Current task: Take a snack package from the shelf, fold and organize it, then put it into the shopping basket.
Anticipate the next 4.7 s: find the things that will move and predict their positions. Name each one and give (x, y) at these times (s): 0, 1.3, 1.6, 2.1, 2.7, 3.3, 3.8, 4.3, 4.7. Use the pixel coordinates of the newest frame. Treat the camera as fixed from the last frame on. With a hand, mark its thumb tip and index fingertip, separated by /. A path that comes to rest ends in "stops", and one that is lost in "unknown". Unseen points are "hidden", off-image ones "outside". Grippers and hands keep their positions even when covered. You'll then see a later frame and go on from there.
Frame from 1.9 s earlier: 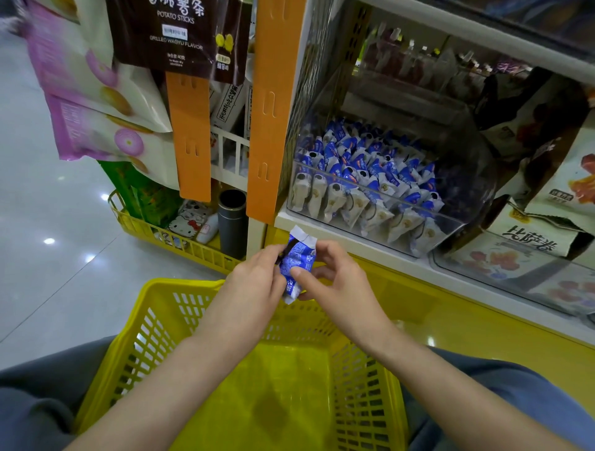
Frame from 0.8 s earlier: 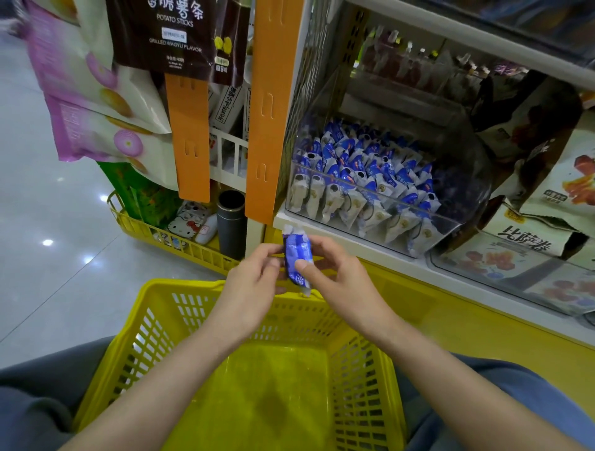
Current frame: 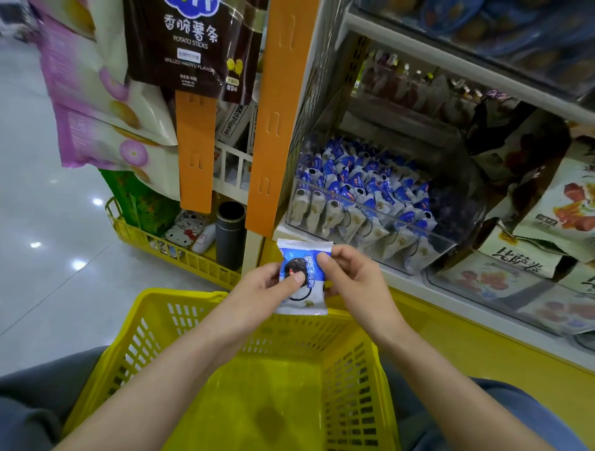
blue and white cookie packet: (303, 276) (314, 255) (313, 253) (308, 239) (315, 273) (379, 194) (393, 205) (384, 210) (384, 208)
blue and white cookie packet: hidden (407, 216) (410, 216) (355, 225) (333, 286) (309, 265) stops
left hand: (303, 273)/(313, 267) (314, 248)/(317, 240) (313, 246)/(315, 239) (300, 235)/(318, 232) (328, 272)/(336, 261) (311, 258)/(313, 246) stops
right hand: (317, 255)/(310, 257) (397, 223)/(413, 230) (412, 202)/(409, 209) (373, 205)/(370, 207) (327, 246)/(320, 245) (390, 181)/(395, 185) (394, 203)/(405, 201) (374, 201)/(387, 209) (376, 188)/(383, 205)

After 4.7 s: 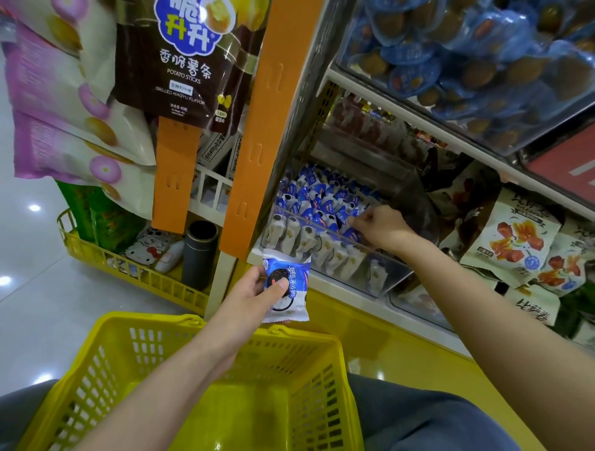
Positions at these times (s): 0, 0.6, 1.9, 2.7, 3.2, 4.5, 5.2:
blue and white cookie packet: (285, 287) (282, 306) (254, 345) (275, 328) (254, 294) (270, 319) (263, 323)
left hand: (287, 278)/(290, 270) (281, 303)/(287, 288) (254, 312)/(257, 330) (260, 307)/(262, 301) (246, 279)/(265, 281) (259, 310)/(258, 295) (253, 301)/(250, 317)
right hand: (346, 216)/(353, 232) (288, 279)/(284, 290) (254, 344)/(263, 304) (280, 304)/(283, 307) (271, 321)/(268, 315) (253, 328)/(265, 305) (249, 333)/(261, 313)

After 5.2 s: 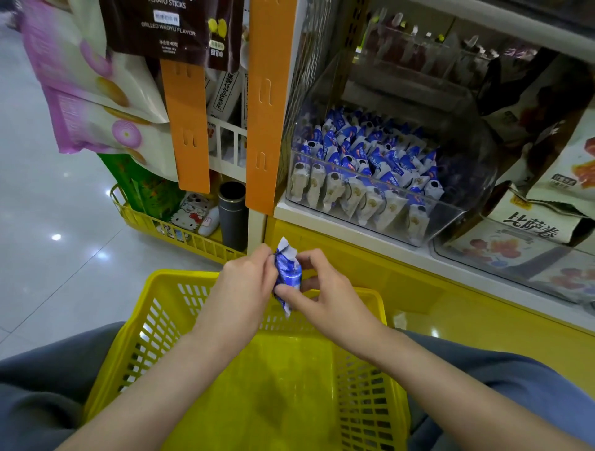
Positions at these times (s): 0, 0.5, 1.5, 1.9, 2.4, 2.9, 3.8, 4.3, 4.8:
blue and white cookie packet: (287, 273) (299, 263) (322, 189) (326, 188) (324, 191) (337, 209) (415, 180) (407, 186) hidden
blue and white cookie packet: hidden hidden (413, 200) (419, 176) (360, 196) (302, 203) (313, 196) (313, 201) (311, 237)
left hand: (276, 253)/(274, 268) (282, 238)/(301, 250) (318, 184)/(322, 168) (322, 187)/(325, 167) (311, 190)/(323, 176) (324, 201)/(330, 196) (320, 184)/(320, 169) (322, 189)/(323, 175) (319, 230)/(319, 213)
right hand: (274, 284)/(284, 264) (303, 253)/(306, 255) (413, 185)/(404, 186) (421, 147)/(416, 154) (373, 170)/(362, 168) (334, 203)/(339, 187) (403, 185)/(421, 190) (393, 168)/(402, 187) (318, 213)/(319, 224)

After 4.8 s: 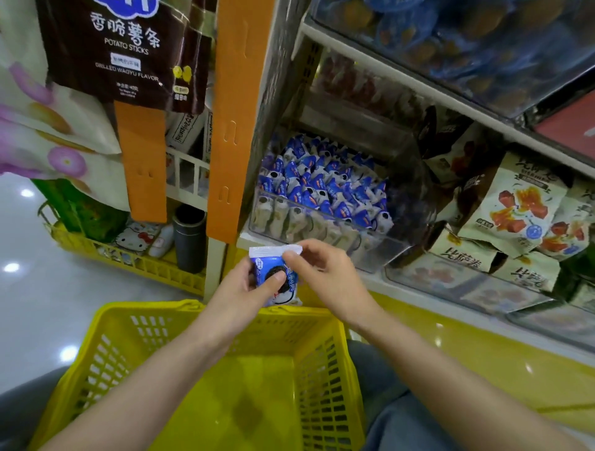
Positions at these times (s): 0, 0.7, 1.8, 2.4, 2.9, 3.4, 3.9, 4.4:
blue and white cookie packet: (276, 275) (268, 295) (262, 289) (261, 329) (273, 289) (272, 286) (279, 296) (266, 306)
left hand: (284, 269)/(284, 251) (269, 271)/(269, 273) (252, 284)/(251, 295) (259, 290)/(263, 305) (246, 275)/(273, 304) (261, 285)/(272, 279) (273, 303)/(279, 281) (256, 292)/(259, 299)
right hand: (283, 253)/(284, 261) (279, 270)/(281, 274) (257, 314)/(292, 248) (265, 304)/(266, 304) (287, 287)/(287, 284) (281, 288)/(267, 286) (274, 294)/(281, 289) (255, 307)/(261, 280)

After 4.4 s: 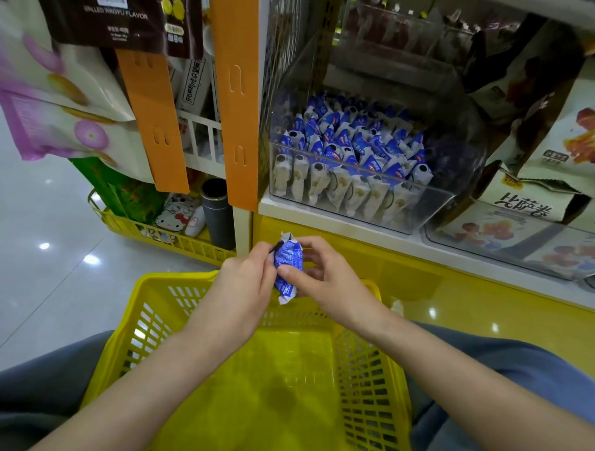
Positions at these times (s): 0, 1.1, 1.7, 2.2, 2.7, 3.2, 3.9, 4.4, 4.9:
blue and white cookie packet: (287, 267) (282, 248) (369, 171) (427, 166) (411, 178) hidden hidden hidden hidden
blue and white cookie packet: hidden hidden hidden hidden hidden (311, 100) (310, 80) (268, 239) (263, 272)
left hand: (275, 251)/(279, 259) (265, 227)/(290, 234) (293, 186)/(302, 180) (330, 152)/(331, 158) (326, 155)/(325, 169) (307, 170)/(312, 156) (308, 154)/(320, 128) (254, 221)/(265, 227) (265, 258)/(261, 242)
right hand: (276, 267)/(281, 241) (290, 244)/(284, 238) (373, 176)/(376, 157) (416, 161)/(428, 152) (402, 178)/(400, 174) (307, 106)/(304, 98) (337, 52)/(331, 51) (297, 219)/(293, 218) (272, 248)/(266, 249)

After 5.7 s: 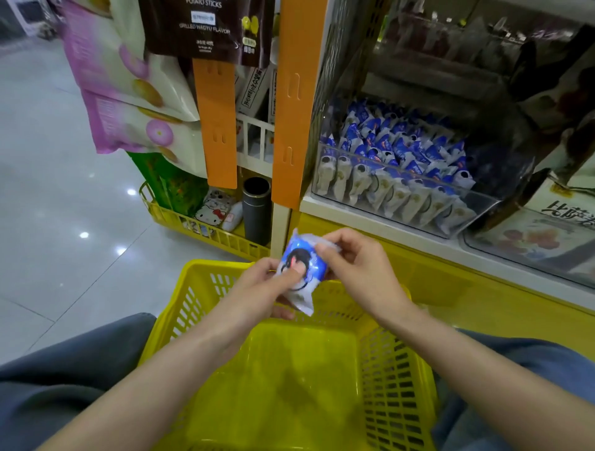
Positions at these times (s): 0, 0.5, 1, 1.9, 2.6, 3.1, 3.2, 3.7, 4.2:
blue and white cookie packet: (302, 271) (296, 289) (298, 298) (293, 266) (298, 278) (292, 284) (285, 273) (297, 248) (298, 250)
left hand: (302, 264)/(302, 273) (272, 264)/(276, 274) (290, 259)/(293, 272) (296, 253)/(288, 249) (301, 267)/(294, 249) (295, 265)/(286, 252) (286, 257)/(280, 246) (291, 238)/(299, 232) (290, 228)/(304, 229)
right hand: (316, 244)/(316, 248) (296, 325)/(294, 284) (299, 268)/(301, 269) (303, 263)/(307, 245) (311, 262)/(299, 248) (302, 264)/(291, 258) (296, 267)/(293, 253) (302, 256)/(307, 241) (307, 278)/(303, 248)

